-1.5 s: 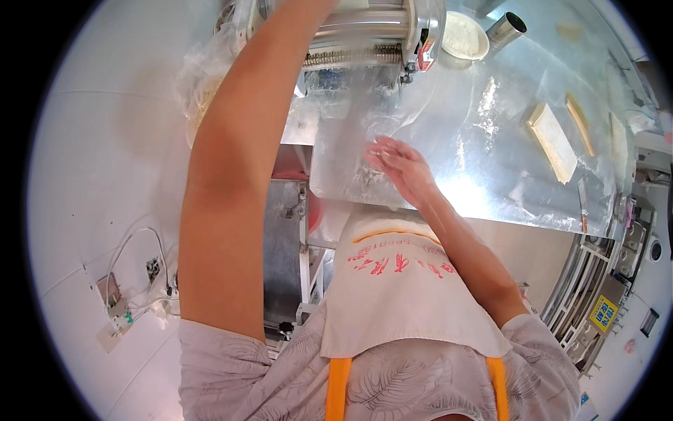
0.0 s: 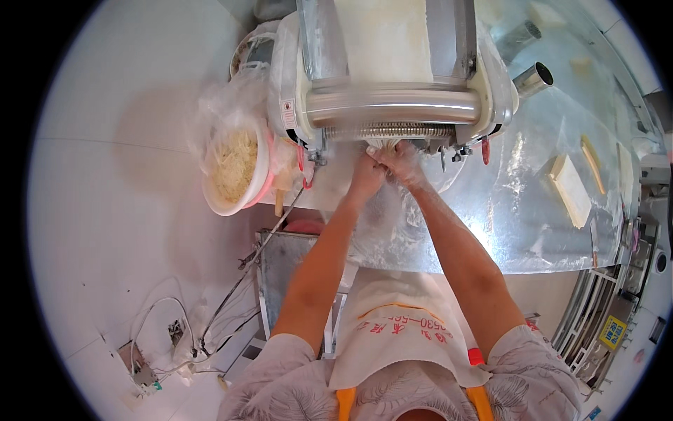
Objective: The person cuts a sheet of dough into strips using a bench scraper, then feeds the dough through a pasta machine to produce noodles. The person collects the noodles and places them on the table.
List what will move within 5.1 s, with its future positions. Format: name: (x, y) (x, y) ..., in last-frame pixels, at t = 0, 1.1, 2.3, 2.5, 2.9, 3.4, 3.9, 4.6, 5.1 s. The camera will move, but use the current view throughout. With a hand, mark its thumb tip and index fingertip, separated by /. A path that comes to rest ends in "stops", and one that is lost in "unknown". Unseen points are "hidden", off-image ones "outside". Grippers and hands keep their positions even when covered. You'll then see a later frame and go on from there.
flat dough sheet: (385, 42) (386, 44) (390, 40) (390, 42) (389, 46) (389, 49) (385, 52) (371, 59) hidden
bundle of fresh noodles: (385, 144) (387, 153) (384, 167) (385, 168) (384, 172) (386, 177) (384, 184) (392, 196) (394, 222)
left hand: (386, 160)/(387, 152) (395, 28)/outside (405, 50)/(393, 5) (401, 53)/(391, 9) (388, 50)/(390, 17) (388, 58)/(390, 28) (389, 71)/(388, 45) (394, 157)/(390, 149) (400, 151)/(408, 149)
right hand: (373, 151)/(376, 148) (377, 179)/(385, 187) (378, 214)/(386, 219) (378, 221)/(385, 223) (376, 230)/(386, 236) (380, 241)/(388, 247) (381, 251)/(389, 252) (390, 271)/(392, 265) (389, 303)/(399, 298)

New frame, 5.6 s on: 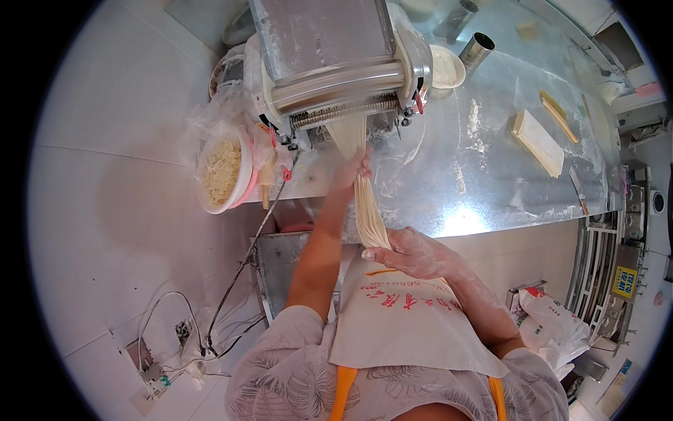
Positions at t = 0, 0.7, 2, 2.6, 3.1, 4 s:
bundle of fresh noodles: (363, 189) (361, 187) (380, 206) (475, 201) (522, 196) (527, 194)
left hand: (361, 148)/(371, 151) (363, 174)/(371, 177) (365, 209)/(371, 212) (410, 182)/(413, 182) (463, 187)/(462, 185) (459, 219)/(452, 217)
right hand: (365, 251)/(375, 254) (370, 248)/(380, 249) (436, 284)/(429, 279) (557, 231)/(552, 228) (563, 200)/(562, 198) (550, 162)/(555, 147)

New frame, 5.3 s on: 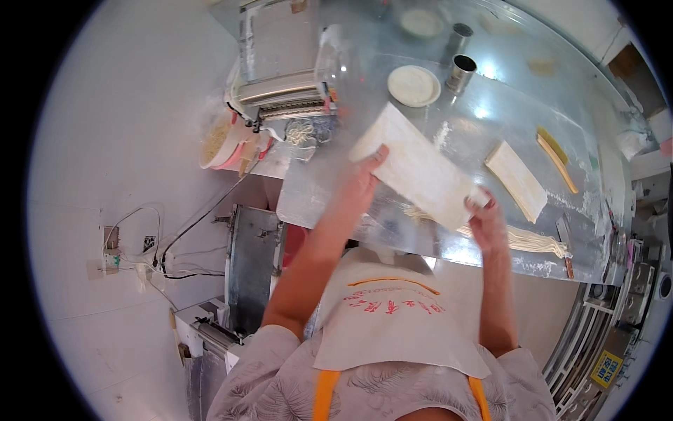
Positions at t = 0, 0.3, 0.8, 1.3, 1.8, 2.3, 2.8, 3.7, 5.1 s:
flat dough sheet: (419, 168) (328, 21) (289, 9) (291, 27) (288, 41) (294, 48) (295, 59) (296, 68) (273, 67)
left hand: (386, 149)/(384, 135) (286, 69)/(287, 59) (279, 37)/(275, 32) (282, 48)/(274, 44) (278, 63)/(269, 56) (292, 38)/(286, 23) (296, 56)/(294, 23) (294, 56)/(297, 28) (308, 132)/(301, 122)
right hand: (468, 200)/(472, 185) outside outside outside (268, 3)/outside outside (361, 188)/(360, 187) (270, 132)/(285, 114) (323, 130)/(336, 121)

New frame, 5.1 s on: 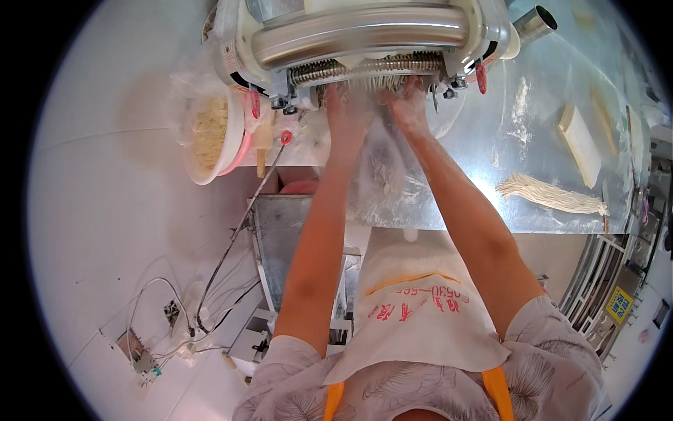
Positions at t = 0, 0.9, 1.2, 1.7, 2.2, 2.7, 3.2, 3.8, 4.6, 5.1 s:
bundle of fresh noodles: (379, 84) (383, 85) (379, 89) (380, 92) (379, 99) (383, 105) (383, 113) (387, 123) (389, 136) (393, 148)
left hand: (363, 94)/(345, 79) (381, 124)/(384, 118) (359, 119)/(355, 108) (390, 100)/(388, 90) (396, 103)/(399, 104) (397, 116)/(402, 119) (399, 130)/(403, 132) (400, 124)/(400, 128) (397, 134)/(400, 142) (394, 147)/(398, 150)
right hand: (380, 88)/(393, 72) (370, 95)/(375, 100) (370, 107)/(370, 112) (372, 126)/(375, 131) (377, 146)/(381, 153) (384, 163)/(386, 166) (388, 178)/(389, 180) (396, 198)/(399, 192) (420, 198)/(425, 193) (427, 170)/(425, 167)

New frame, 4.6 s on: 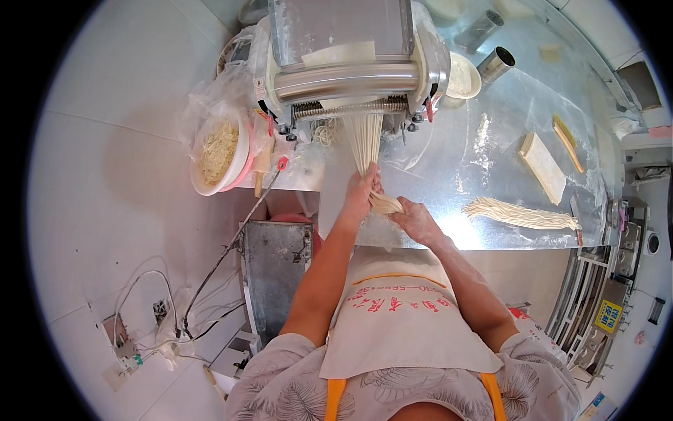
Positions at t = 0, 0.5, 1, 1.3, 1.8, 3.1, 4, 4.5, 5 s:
bundle of fresh noodles: (367, 166) (371, 177) (374, 175) (374, 178) (374, 181) (387, 186) (413, 191) (432, 192) (379, 339)
left hand: (374, 164)/(376, 172) (371, 177)/(375, 180) (381, 193)/(378, 190) (388, 204)/(378, 196) (394, 221)/(385, 208) (344, 145)/(335, 136) (401, 191)/(391, 172) (443, 197)/(415, 182) (389, 271)/(349, 254)
right hand: (393, 216)/(397, 213) (398, 194)/(397, 192) (394, 181)/(386, 180) (391, 187)/(380, 183) (374, 202)/(376, 196) (406, 237)/(408, 227) (421, 190)/(425, 185) (449, 177)/(431, 176) (408, 275)/(378, 259)

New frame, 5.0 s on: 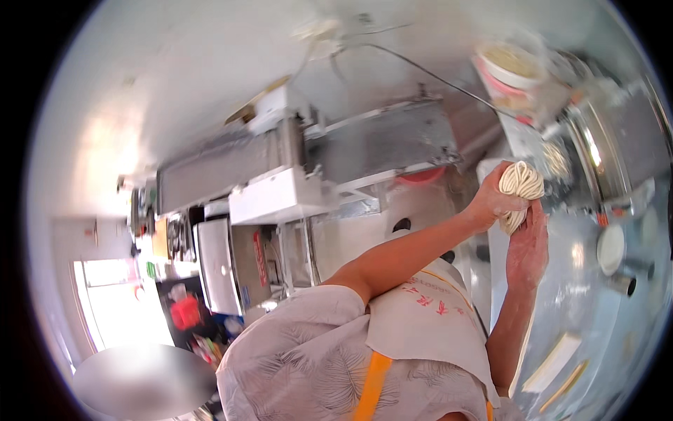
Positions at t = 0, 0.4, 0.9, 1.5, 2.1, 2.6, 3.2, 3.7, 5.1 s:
bundle of fresh noodles: (519, 189) (262, 137) (248, 159) stops
flat dough sheet: (553, 362) (553, 362) (553, 362) (553, 362) (553, 362) (553, 362) (558, 345) (596, 365) (638, 110)
left hand: (520, 202)/(516, 166) (244, 140)/(250, 117) (234, 154)/(233, 154) (434, 236)/(434, 231) (432, 253)/(431, 250) (455, 232)/(454, 232) (484, 272)/(480, 268) (496, 274)/(495, 269) (489, 175)/(487, 175)
right hand: (536, 211)/(524, 190) (261, 143)/(269, 125) (439, 221)/(442, 221) (511, 238)/(516, 240) (521, 217)/(523, 216) (562, 307)/(563, 308) (542, 362)/(537, 374) (593, 370)/(597, 366) unknown

